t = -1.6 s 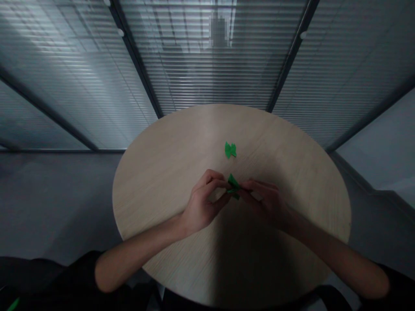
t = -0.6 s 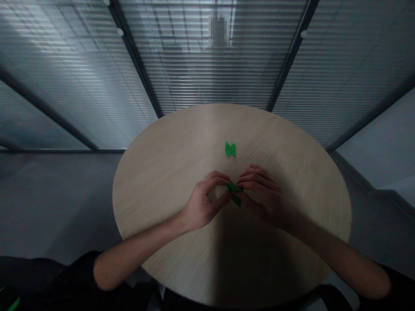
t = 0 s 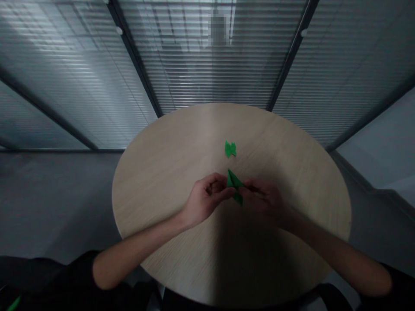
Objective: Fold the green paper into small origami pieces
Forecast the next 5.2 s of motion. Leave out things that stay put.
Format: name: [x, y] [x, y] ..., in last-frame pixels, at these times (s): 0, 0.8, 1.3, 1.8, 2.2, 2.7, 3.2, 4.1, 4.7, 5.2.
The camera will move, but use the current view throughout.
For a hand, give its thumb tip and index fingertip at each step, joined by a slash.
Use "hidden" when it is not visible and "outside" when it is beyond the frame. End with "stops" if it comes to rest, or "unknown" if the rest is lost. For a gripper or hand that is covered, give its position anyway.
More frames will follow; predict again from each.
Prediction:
left hand: [236, 191]/[229, 190] [243, 195]/[237, 201] [243, 194]/[237, 207] [245, 203]/[238, 215] [246, 205]/[240, 214] [245, 200]/[238, 213] [240, 194]/[238, 204] [246, 205]/[235, 217] [233, 185]/[227, 197] [232, 185]/[226, 197]

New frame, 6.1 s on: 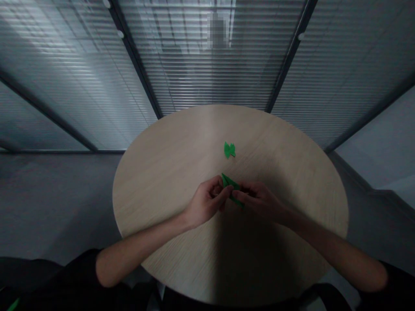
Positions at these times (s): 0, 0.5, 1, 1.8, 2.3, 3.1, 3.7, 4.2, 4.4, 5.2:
left hand: [236, 187]/[228, 194] [235, 185]/[223, 194] [229, 179]/[219, 188] [226, 176]/[221, 190] [224, 175]/[218, 190] [231, 204]/[233, 199] [230, 201]/[233, 203] [228, 201]/[232, 200] [227, 200]/[229, 200] [225, 198]/[223, 202]
right hand: [232, 192]/[233, 202] [231, 193]/[232, 201] [230, 196]/[233, 203] [232, 188]/[239, 199] [234, 183]/[239, 194] [236, 191]/[242, 199] [239, 196]/[235, 196] [236, 199]/[234, 200] stops

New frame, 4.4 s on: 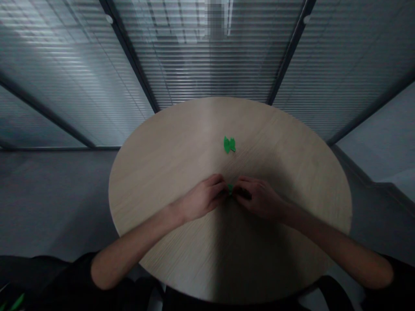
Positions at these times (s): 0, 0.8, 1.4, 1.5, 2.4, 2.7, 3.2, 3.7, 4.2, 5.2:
left hand: [228, 196]/[230, 196] [225, 195]/[223, 199] [225, 194]/[222, 198] [225, 194]/[221, 198] [226, 194]/[223, 198] [226, 195]/[223, 199] [224, 195]/[223, 193] [227, 191]/[224, 190] [223, 194]/[225, 192] [226, 199]/[227, 196]
right hand: [236, 194]/[235, 196] [234, 194]/[234, 196] [234, 194]/[236, 195] [233, 194]/[236, 195] [234, 195]/[236, 196] [233, 194]/[236, 195] [234, 193]/[236, 188] [233, 193]/[234, 187] [236, 194]/[233, 189] [237, 198]/[236, 198]

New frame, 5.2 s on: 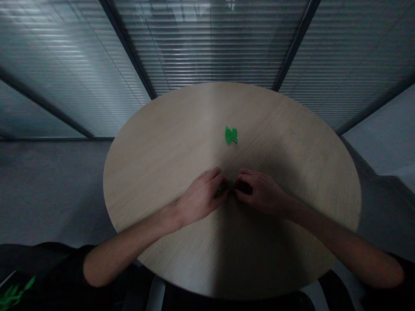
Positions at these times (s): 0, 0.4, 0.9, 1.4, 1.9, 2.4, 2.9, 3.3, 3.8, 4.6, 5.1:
left hand: [226, 192]/[228, 189] [231, 186]/[226, 186] [232, 187]/[229, 187] [228, 186]/[229, 186] [223, 191]/[225, 191] [223, 189]/[222, 191] [223, 185]/[219, 190] [223, 183]/[218, 188] [223, 182]/[218, 188] [222, 182]/[217, 178] [224, 184]/[230, 185]
right hand: [237, 192]/[236, 191] [235, 188]/[236, 188] [233, 186]/[234, 187] [236, 185]/[235, 184] [235, 190]/[233, 190] [234, 187]/[234, 189] [233, 184]/[236, 186] [233, 183]/[236, 185] [231, 183]/[234, 182] [232, 182]/[236, 182] [233, 182]/[230, 178]

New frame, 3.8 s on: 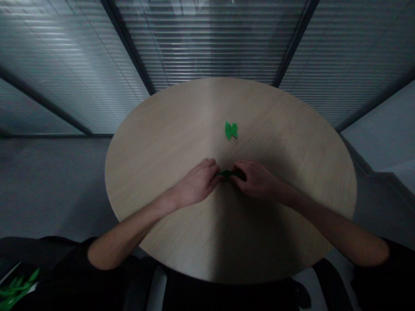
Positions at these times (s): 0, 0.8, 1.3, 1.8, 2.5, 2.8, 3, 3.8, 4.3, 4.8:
left hand: [222, 176]/[218, 182] [222, 176]/[217, 172] [224, 178]/[229, 179] [224, 176]/[226, 176] [226, 165]/[228, 170] [226, 165]/[227, 172] [226, 166]/[228, 169] [224, 163]/[228, 167] [227, 164]/[228, 169] [227, 162]/[229, 166]
right hand: [231, 177]/[234, 177] [231, 177]/[235, 176] [233, 176]/[229, 173] [233, 177]/[233, 177] [232, 170]/[232, 170] [232, 167]/[231, 168] [232, 166]/[233, 167] [235, 157]/[237, 172] [235, 163]/[238, 172] [233, 162]/[231, 169]

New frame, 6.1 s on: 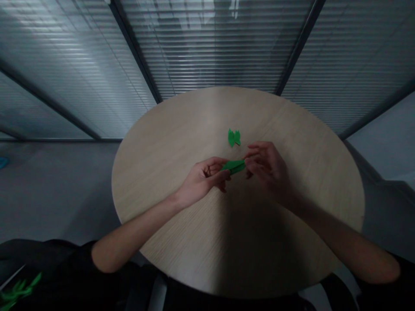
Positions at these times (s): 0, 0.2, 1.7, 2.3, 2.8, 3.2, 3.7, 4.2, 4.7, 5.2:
folded green paper: [233, 167] [234, 169] [233, 180] stops
left hand: [233, 172]/[232, 167] [232, 172]/[233, 163] [225, 183]/[229, 183] [228, 184]/[226, 188] [227, 182]/[225, 186] [228, 183]/[226, 186] [227, 181]/[226, 186] stops
right hand: [244, 161]/[245, 154] [240, 178]/[237, 168] [238, 187]/[236, 184] [236, 186]/[237, 187] [235, 184]/[237, 187] [235, 184]/[236, 187] [235, 183]/[237, 186] [235, 184]/[238, 186] [236, 182]/[238, 184] [237, 182]/[238, 183]

